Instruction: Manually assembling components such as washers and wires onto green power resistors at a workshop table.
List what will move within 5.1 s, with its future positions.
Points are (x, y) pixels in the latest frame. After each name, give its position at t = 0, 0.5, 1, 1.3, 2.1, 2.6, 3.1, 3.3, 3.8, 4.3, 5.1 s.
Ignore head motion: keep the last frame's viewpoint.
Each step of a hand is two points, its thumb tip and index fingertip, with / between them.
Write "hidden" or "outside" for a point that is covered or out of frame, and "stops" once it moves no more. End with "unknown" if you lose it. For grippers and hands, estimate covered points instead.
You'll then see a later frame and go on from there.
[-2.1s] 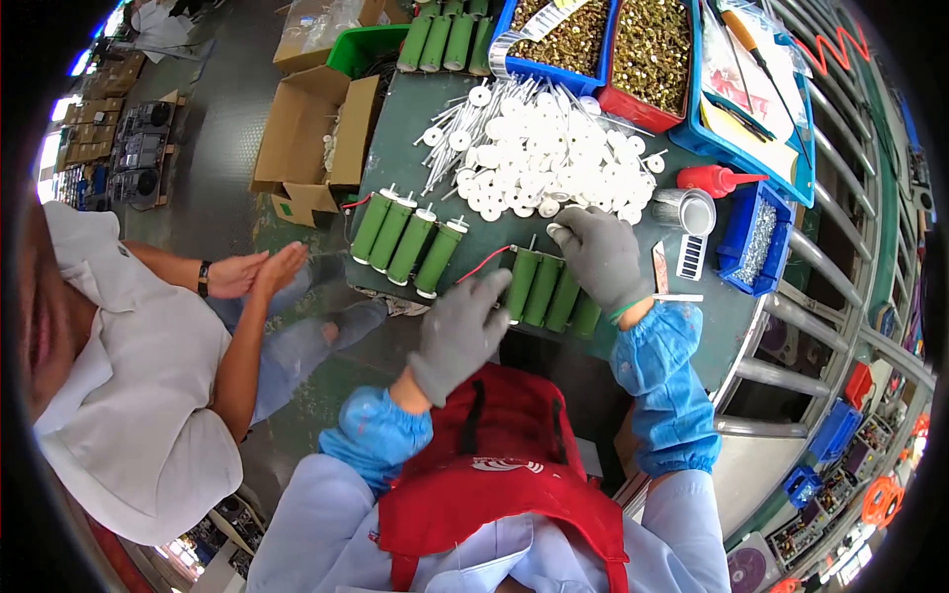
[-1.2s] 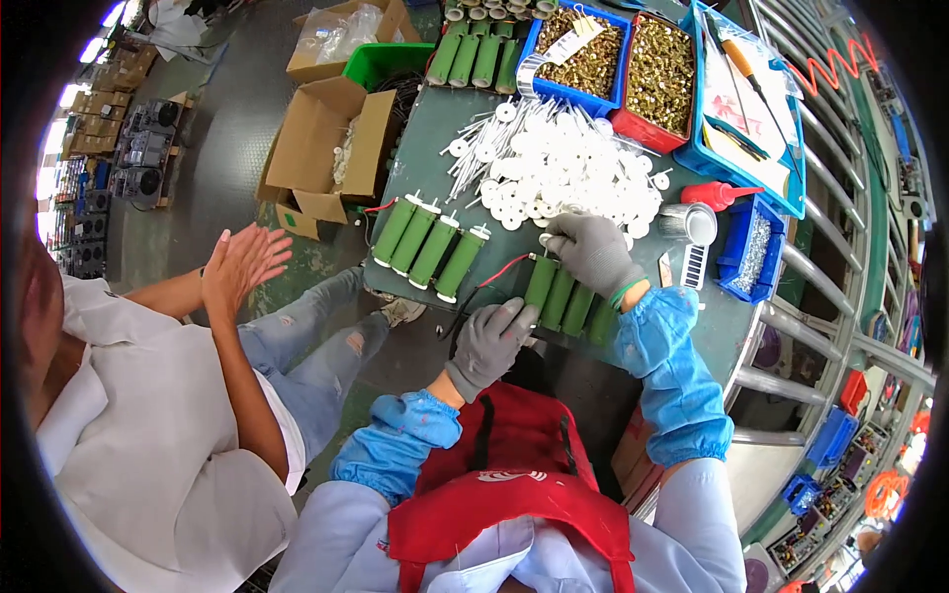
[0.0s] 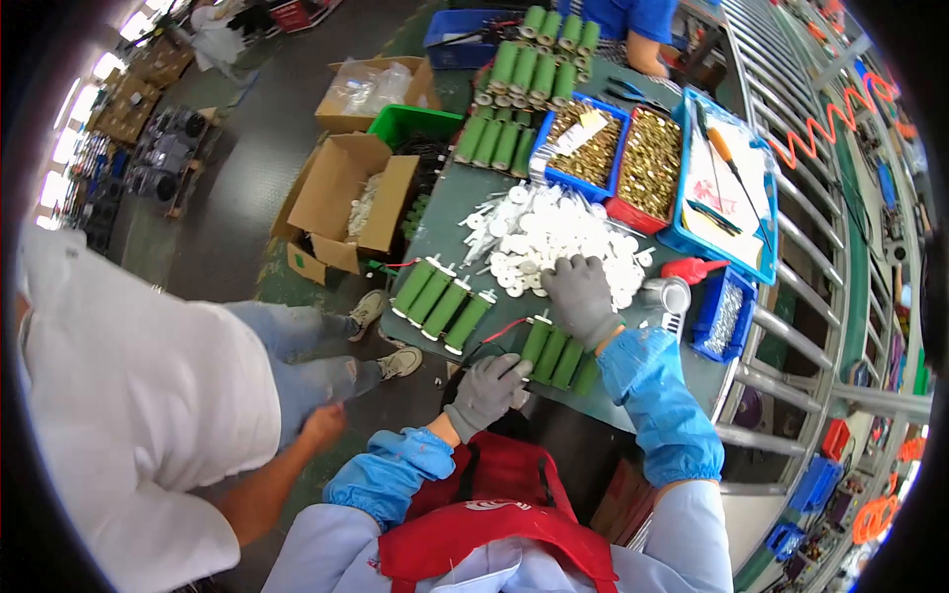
long metal bolt: hidden hidden (539, 309) (535, 311) (515, 285) (520, 220) (547, 206) (545, 203) (550, 237) (537, 259) (543, 300)
white ceramic washer: hidden hidden hidden hidden hidden hidden (608, 261) (606, 259) (568, 255) (549, 261) (560, 286)
left hand: (522, 385)/(527, 365) (528, 379)/(532, 356) (531, 318)/(535, 307) (513, 331)/(517, 328) (505, 295)/(510, 292) (529, 227)/(530, 221) (544, 211)/(547, 203) (551, 215)/(552, 206) (556, 255)/(559, 250) (544, 274)/(545, 265) (527, 318)/(533, 307)
right hand: (558, 292)/(553, 283) (598, 240)/(599, 231) (590, 279)/(583, 276) (631, 240)/(634, 225) (611, 220)/(621, 229) (631, 235)/(636, 237) (613, 260)/(614, 253) (613, 260)/(610, 254) (572, 258)/(573, 253) (555, 271)/(560, 261) (570, 289)/(569, 279)

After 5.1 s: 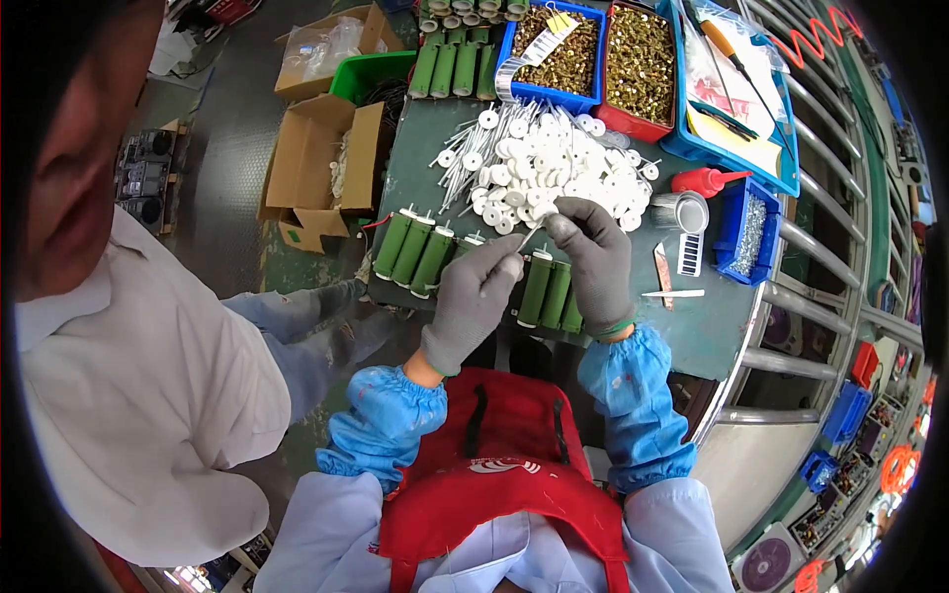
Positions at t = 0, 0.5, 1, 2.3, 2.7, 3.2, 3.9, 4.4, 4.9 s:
long metal bolt: (528, 237) (519, 278) (531, 375) (558, 254) (556, 254) hidden hidden (565, 256) (565, 256)
white ceramic washer: (544, 218) (515, 285) (516, 413) hidden hidden (547, 329) stops
white ceramic washer: hidden hidden hidden (573, 231) (571, 230) (568, 229) (613, 258) (631, 235) (586, 231)
left hand: (512, 261)/(518, 247) (517, 291)/(524, 273) (513, 425)/(519, 413) (537, 338)/(537, 334) (540, 338)/(537, 331) (558, 228)/(555, 213) (611, 137)/(600, 137) (606, 169)/(604, 169) (569, 236)/(577, 226)
right hand: (557, 220)/(555, 208) (549, 276)/(539, 275) (544, 351)/(536, 363) (591, 288)/(600, 265) (570, 233)/(586, 231) (566, 236)/(579, 228) (608, 265)/(615, 253) (633, 242)/(629, 234) (595, 240)/(593, 221)

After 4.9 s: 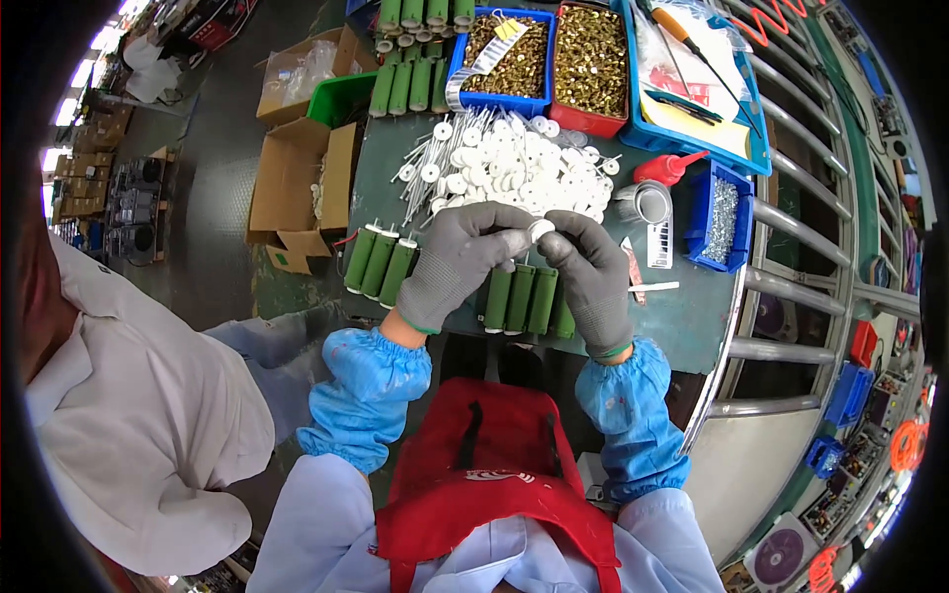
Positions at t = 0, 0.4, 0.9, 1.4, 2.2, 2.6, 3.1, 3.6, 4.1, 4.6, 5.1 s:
white ceramic washer: (540, 230) (525, 242) (514, 250) (521, 265) (528, 251) (525, 249) hidden hidden hidden hidden hidden
left hand: (522, 236)/(531, 226) (506, 240)/(515, 242) (489, 253)/(497, 223) (503, 271)/(506, 235) (519, 337)/(530, 319) (524, 338)/(534, 315) (529, 343)/(531, 314) (523, 333)/(534, 311) stops
right hand: (550, 238)/(548, 220) (536, 253)/(527, 234) (527, 261)/(517, 240) (535, 273)/(520, 254) (529, 249)/(534, 243) stops

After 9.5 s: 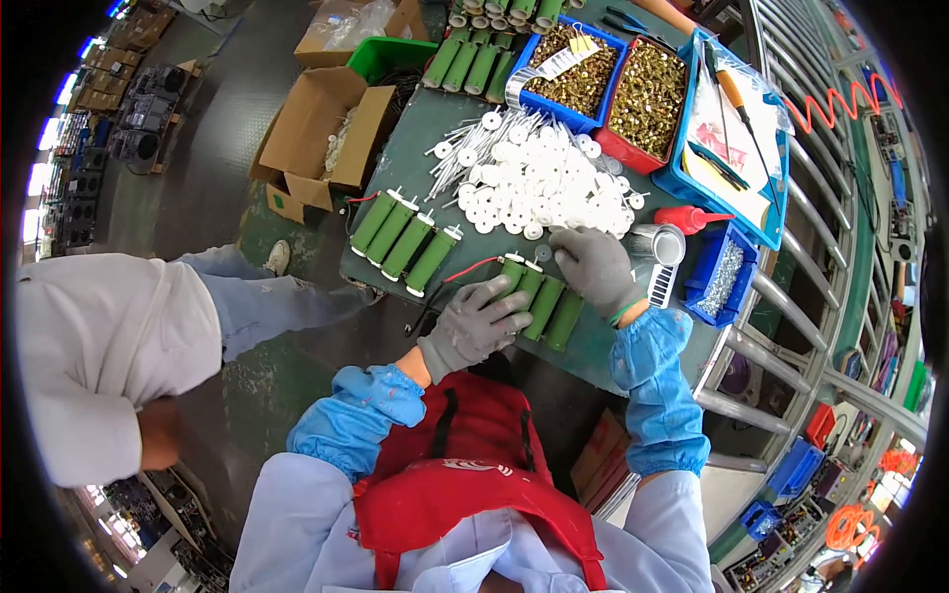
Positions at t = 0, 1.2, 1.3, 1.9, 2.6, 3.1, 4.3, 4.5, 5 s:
long metal bolt: hidden (460, 157) (456, 139) (458, 165) (521, 254) (544, 304) (533, 318) (532, 336) (493, 386)
white ceramic washer: hidden (571, 240) (551, 231) (514, 212) (559, 280) (582, 311) (522, 336) (523, 350) (476, 422)
left hand: (508, 335)/(527, 317) (442, 178)/(442, 172) (444, 162)/(446, 163) (468, 180)/(471, 169) (522, 280)/(533, 265) (534, 324)/(548, 309) (516, 339)/(533, 323) (519, 362)/(526, 345) (472, 424)/(485, 415)
right hand: (559, 258)/(551, 247) (574, 242)/(577, 235) (557, 237)/(557, 229) (520, 214)/(518, 210) (569, 285)/(557, 274) (593, 312)/(575, 303) (536, 335)/(524, 332) (546, 344)/(532, 337) (517, 359)/(510, 368)

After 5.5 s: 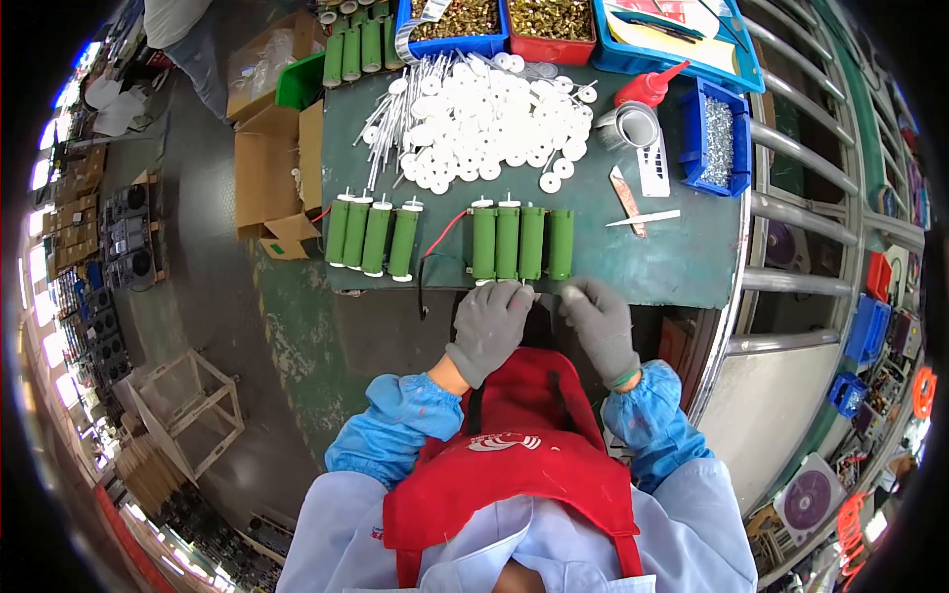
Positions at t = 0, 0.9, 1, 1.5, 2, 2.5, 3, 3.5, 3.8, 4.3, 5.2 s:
long metal bolt: (529, 285) (538, 208) (538, 208) (538, 208) (538, 208) (538, 208) (538, 208) hidden hidden hidden hidden
long metal bolt: hidden hidden hidden hidden (409, 98) (403, 98) (430, 119) (466, 99) (449, 143) hidden hidden
white ceramic washer: hidden hidden hidden hidden hidden hidden hidden (500, 104) (469, 145) (420, 282) (419, 305)
left hand: (522, 305)/(528, 292) (508, 278)/(498, 273) (479, 246)/(466, 241) (417, 95)/(410, 83) (413, 97)/(406, 94) (396, 100)/(393, 93) (434, 126)/(441, 106) (471, 104)/(488, 98) (462, 144)/(472, 140) (416, 287)/(425, 279) (410, 312)/(419, 306)
right hand: (570, 290)/(562, 293) (551, 70)/(571, 80) (548, 72)/(574, 79) (569, 87)/(587, 93) (564, 85)/(586, 91) (551, 77)/(571, 90) (560, 86)/(569, 87) (518, 99)/(513, 95) (490, 154)/(481, 147) (428, 287)/(425, 276) (423, 307)/(426, 292)

